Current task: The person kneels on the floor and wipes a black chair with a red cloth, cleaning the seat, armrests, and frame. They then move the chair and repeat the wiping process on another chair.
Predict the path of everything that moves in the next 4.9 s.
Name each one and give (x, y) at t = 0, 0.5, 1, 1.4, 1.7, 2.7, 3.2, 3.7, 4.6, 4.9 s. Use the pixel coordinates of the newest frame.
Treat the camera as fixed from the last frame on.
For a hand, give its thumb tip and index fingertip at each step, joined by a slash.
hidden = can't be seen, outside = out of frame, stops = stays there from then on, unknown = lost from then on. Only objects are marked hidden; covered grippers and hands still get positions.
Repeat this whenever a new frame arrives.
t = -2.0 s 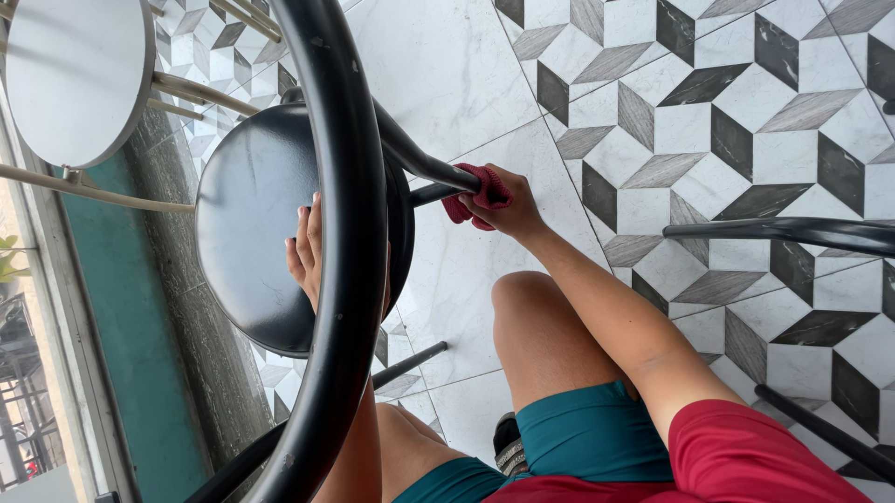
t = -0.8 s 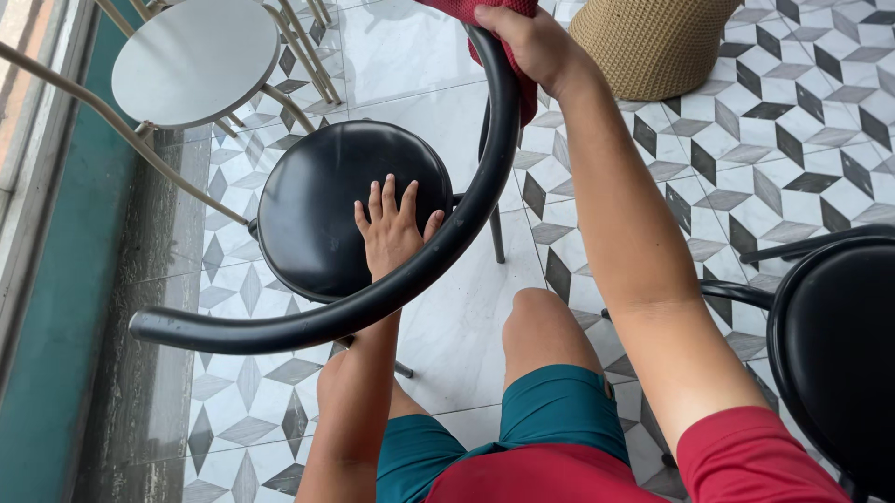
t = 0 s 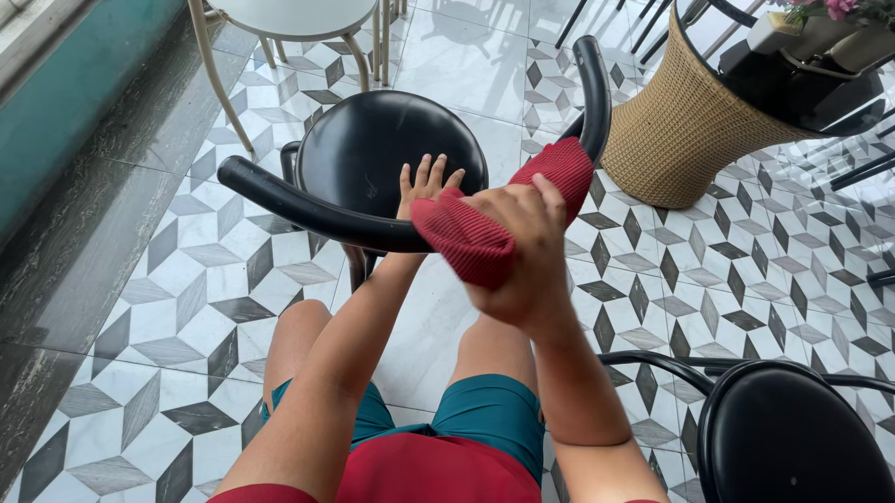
red cloth: (501, 207) (500, 220) (315, 214) (533, 187) (584, 159) (500, 197) (481, 238) (563, 231) (540, 112) (539, 116)
left hand: (472, 202)/(459, 168) (481, 213)/(468, 167) (447, 220)/(439, 179) (459, 219)/(449, 180) (455, 214)/(444, 172) (461, 210)/(448, 173) (466, 211)/(457, 175) (468, 216)/(456, 180) (402, 262)/(373, 251) (400, 225)/(355, 202)
right hand: (453, 254)/(466, 207) (452, 262)/(472, 209) (247, 266)/(247, 185) (498, 219)/(496, 195) (564, 178)/(541, 180) (496, 212)/(506, 207) (475, 254)/(479, 247) (544, 230)/(541, 219) (527, 147)/(532, 146) (512, 153)/(522, 157)

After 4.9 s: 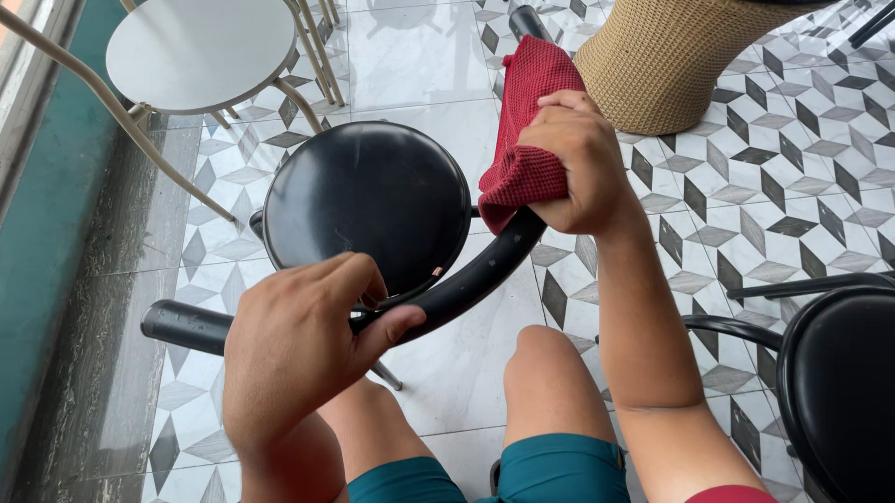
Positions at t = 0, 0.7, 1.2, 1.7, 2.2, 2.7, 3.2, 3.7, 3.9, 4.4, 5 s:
red cloth: (529, 129) (515, 56) (478, 191) outside outside outside outside hidden hidden outside outside
black round-seat chair with curved backrest: (366, 212) (338, 148) (313, 181) (330, 279) (400, 305) (476, 354) (573, 434) (530, 474) (521, 461) (534, 445) (445, 410)
left hand: (422, 315)/(363, 306) (409, 292)/(345, 248) (393, 325)/(394, 278) outside outside outside outside outside outside outside outside
right hand: (513, 180)/(525, 179) (498, 128)/(497, 101) (485, 306)/(436, 228) outside/(619, 456) outside outside outside unknown

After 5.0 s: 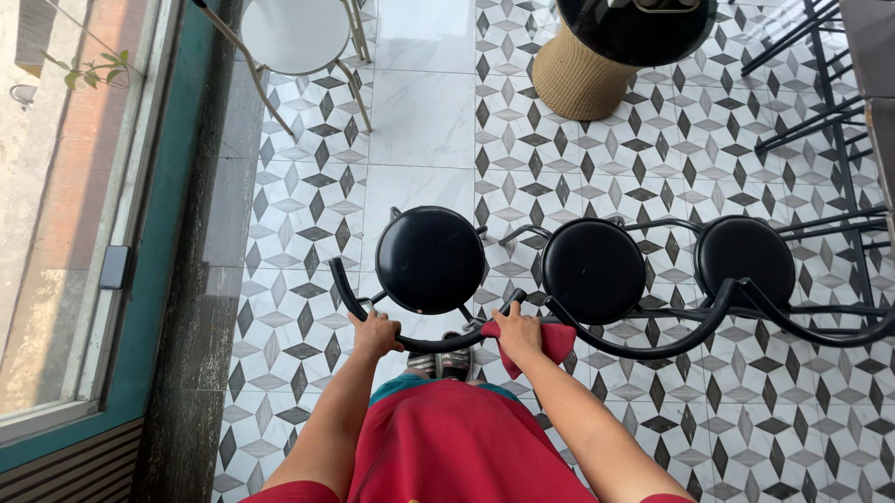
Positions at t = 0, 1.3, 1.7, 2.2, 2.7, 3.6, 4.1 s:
red cloth: (538, 344) (318, 280) (307, 248) (297, 226) (289, 225) (283, 233) (280, 236)
black round-seat chair with curved backrest: (431, 260) (314, 176) (316, 165) (310, 148) (300, 145) stops
left hand: (401, 349)/(396, 334) (265, 220)/(259, 224) (258, 209)/(250, 212) (250, 196)/(243, 199) (243, 193)/(235, 194) stops
right hand: (505, 328)/(494, 310) (309, 267)/(304, 236) (287, 244)/(274, 222) (276, 226)/(264, 207) (265, 220)/(256, 202) (261, 227)/(260, 207) (263, 228)/(270, 206)

